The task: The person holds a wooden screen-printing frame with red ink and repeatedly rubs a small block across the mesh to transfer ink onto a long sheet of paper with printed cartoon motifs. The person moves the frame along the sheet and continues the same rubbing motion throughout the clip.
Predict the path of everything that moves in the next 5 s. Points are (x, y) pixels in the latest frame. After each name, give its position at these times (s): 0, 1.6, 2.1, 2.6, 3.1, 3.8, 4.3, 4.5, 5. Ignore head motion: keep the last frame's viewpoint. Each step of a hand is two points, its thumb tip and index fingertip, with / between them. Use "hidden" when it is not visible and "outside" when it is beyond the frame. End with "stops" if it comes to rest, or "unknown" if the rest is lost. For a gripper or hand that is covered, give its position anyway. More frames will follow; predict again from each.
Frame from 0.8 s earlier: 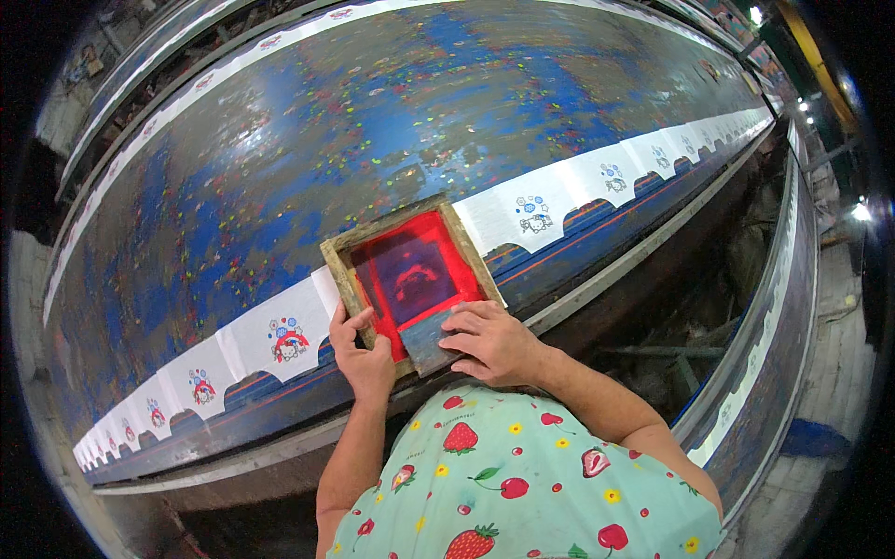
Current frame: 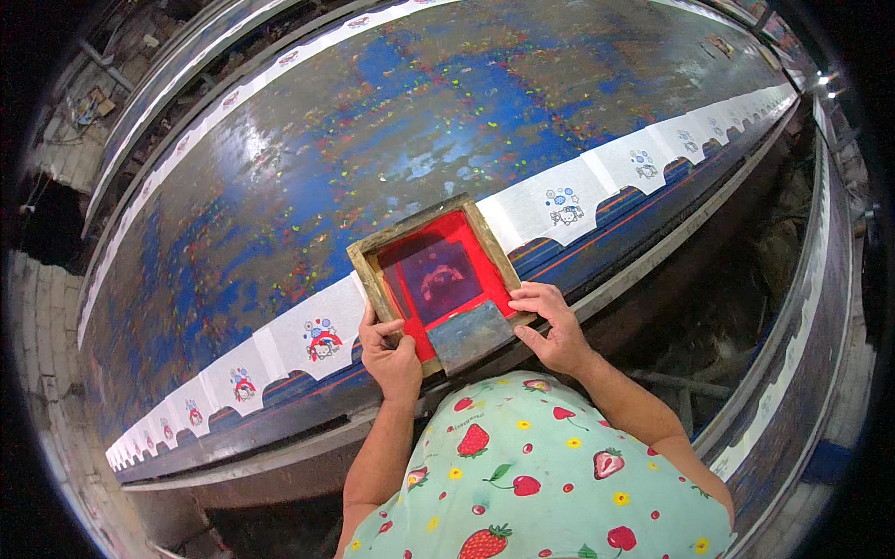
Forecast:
wooden screen-printing frame with red mesh: (439, 284) (454, 284) (453, 281) (449, 279) (451, 272) (557, 219) stops
flat gray squeegee block: (471, 337) (447, 275) (432, 248) (469, 330) (481, 332) (587, 267) (589, 268) (594, 259) (589, 260)
left hand: (402, 336)/(398, 325) (418, 337)/(418, 332) (419, 334)/(420, 329) (419, 331)/(420, 324) (413, 330)/(412, 323) (520, 272)/(522, 263) (520, 277)/(519, 269) (523, 274)/(523, 267) (529, 269)/(531, 265)
right hand: (516, 332)/(512, 306) (479, 274)/(460, 270) (463, 244)/(441, 240) (493, 336)/(475, 326) (521, 319)/(520, 293) (622, 264)/(621, 240) (626, 272)/(625, 250) (618, 290)/(612, 270) (606, 271)/(594, 260)

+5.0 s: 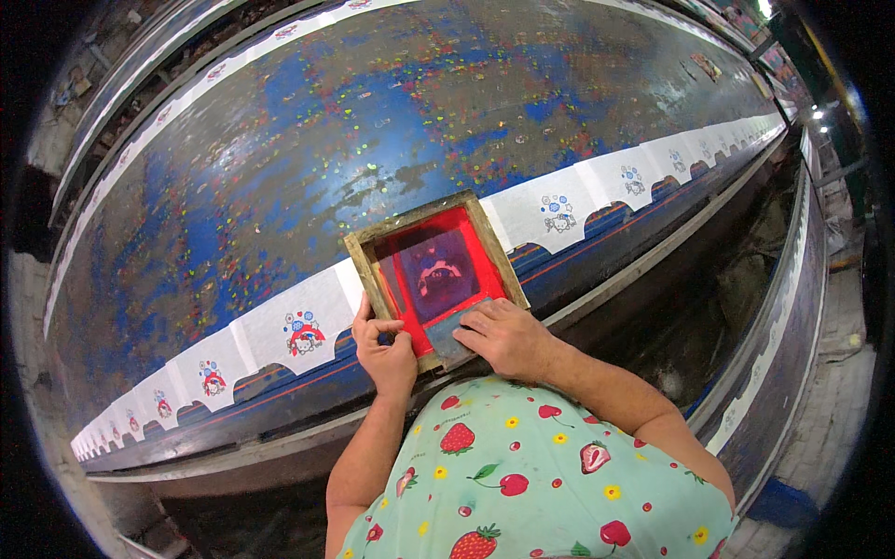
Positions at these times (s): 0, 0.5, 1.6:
flat gray squeegee block: (456, 334) (426, 259) (453, 331)
left hand: (399, 330)/(399, 327) (393, 324)/(394, 320) (399, 325)/(395, 305)
right hand: (475, 347)/(462, 333) (454, 255)/(437, 249) (476, 358)/(461, 335)

